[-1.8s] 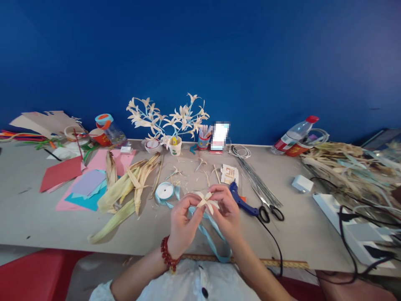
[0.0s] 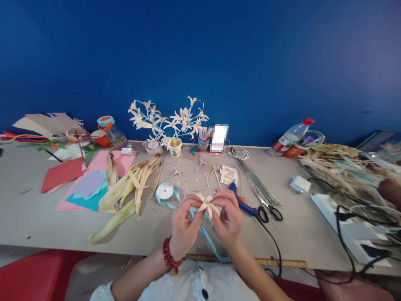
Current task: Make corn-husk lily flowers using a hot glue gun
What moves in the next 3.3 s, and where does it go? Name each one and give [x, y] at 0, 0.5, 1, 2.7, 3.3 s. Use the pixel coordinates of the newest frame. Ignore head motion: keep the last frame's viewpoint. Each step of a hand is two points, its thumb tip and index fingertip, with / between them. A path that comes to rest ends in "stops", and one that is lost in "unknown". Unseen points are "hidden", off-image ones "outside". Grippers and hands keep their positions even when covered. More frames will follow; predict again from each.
four-petal corn-husk lily: [206, 204] [206, 201] [201, 196] [182, 186] [187, 188]
left hand: [203, 208]/[205, 212] [202, 206]/[202, 211] [202, 203]/[200, 204] [184, 188]/[184, 189] [190, 192]/[189, 192]
right hand: [210, 206]/[209, 206] [213, 207]/[210, 206] [223, 208]/[221, 204] [250, 187]/[251, 200] [197, 194]/[193, 195]

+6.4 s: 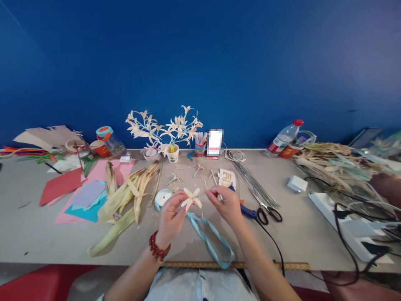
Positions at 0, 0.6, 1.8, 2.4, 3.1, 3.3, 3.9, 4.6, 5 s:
four-petal corn-husk lily: [192, 199] [195, 201] [197, 204] [199, 208] [199, 210] [199, 210] [199, 210] [200, 207] [198, 202]
left hand: [190, 202]/[193, 204] [194, 205]/[196, 206] [194, 209]/[197, 210] [194, 211]/[199, 211] [196, 210]/[201, 214] [196, 211]/[200, 214] [196, 210]/[199, 215] [197, 209]/[200, 213] [196, 207]/[199, 211]
right hand: [207, 192]/[207, 197] [197, 206]/[198, 202] [197, 211]/[198, 207] [200, 214]/[201, 214] [203, 216]/[203, 215] [201, 215]/[202, 214] [200, 213]/[203, 214] [201, 211]/[203, 208] [200, 208]/[204, 205]

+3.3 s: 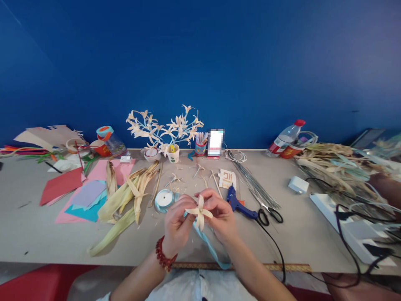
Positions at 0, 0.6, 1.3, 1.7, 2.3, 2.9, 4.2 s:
four-petal corn-husk lily: [200, 211] [200, 210] [201, 207] [199, 202] [194, 197] [195, 201] [143, 181]
left hand: [197, 212]/[201, 215] [197, 211]/[200, 216] [198, 209]/[201, 213] [197, 208]/[200, 211] [194, 203]/[197, 205] [190, 205]/[192, 205] [148, 186]/[149, 186]
right hand: [202, 215]/[203, 215] [202, 214]/[204, 214] [202, 212]/[204, 209] [201, 208]/[205, 206] [206, 201]/[206, 201] [207, 206]/[208, 208] [227, 205]/[231, 216]

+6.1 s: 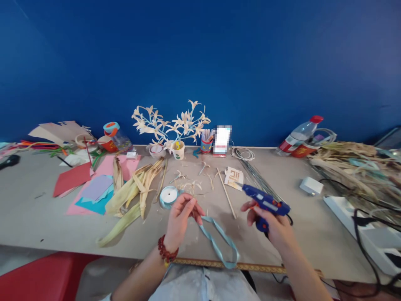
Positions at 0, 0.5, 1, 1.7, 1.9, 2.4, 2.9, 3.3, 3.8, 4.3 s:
blue hot glue gun: [266, 203] [229, 220] [227, 219] [228, 220] [228, 220] [228, 221] [228, 223] [229, 222] [226, 222] [230, 222]
right hand: [253, 207]/[249, 205] [222, 224]/[221, 222] [221, 221]/[223, 224] [221, 222]/[227, 228] [221, 222]/[227, 228] [221, 224]/[226, 230] [221, 226]/[227, 231] [222, 224]/[225, 228] [221, 226]/[225, 230] [221, 224]/[227, 230]

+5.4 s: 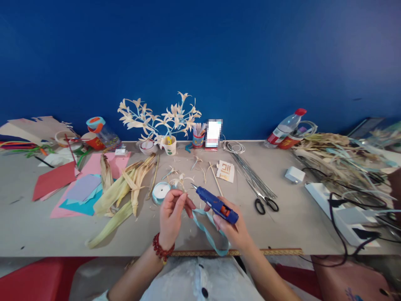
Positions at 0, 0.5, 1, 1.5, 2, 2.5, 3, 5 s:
four-petal corn-husk lily: [181, 180] [182, 180] [184, 182] [187, 182] [187, 183] [187, 182] [186, 182] [200, 208]
left hand: [184, 195]/[185, 197] [185, 196]/[186, 197] [187, 196]/[189, 199] [189, 197]/[189, 201] [189, 197]/[189, 201] [189, 197]/[189, 201] [188, 197]/[190, 201] [197, 221]/[203, 219]

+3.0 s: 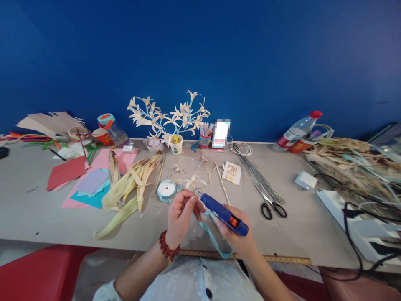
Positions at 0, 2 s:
four-petal corn-husk lily: [192, 181] [206, 209]
blue hot glue gun: [224, 214] [219, 205]
left hand: [194, 197]/[196, 201] [203, 222]/[209, 220]
right hand: [216, 219]/[219, 225] [220, 213]/[218, 202]

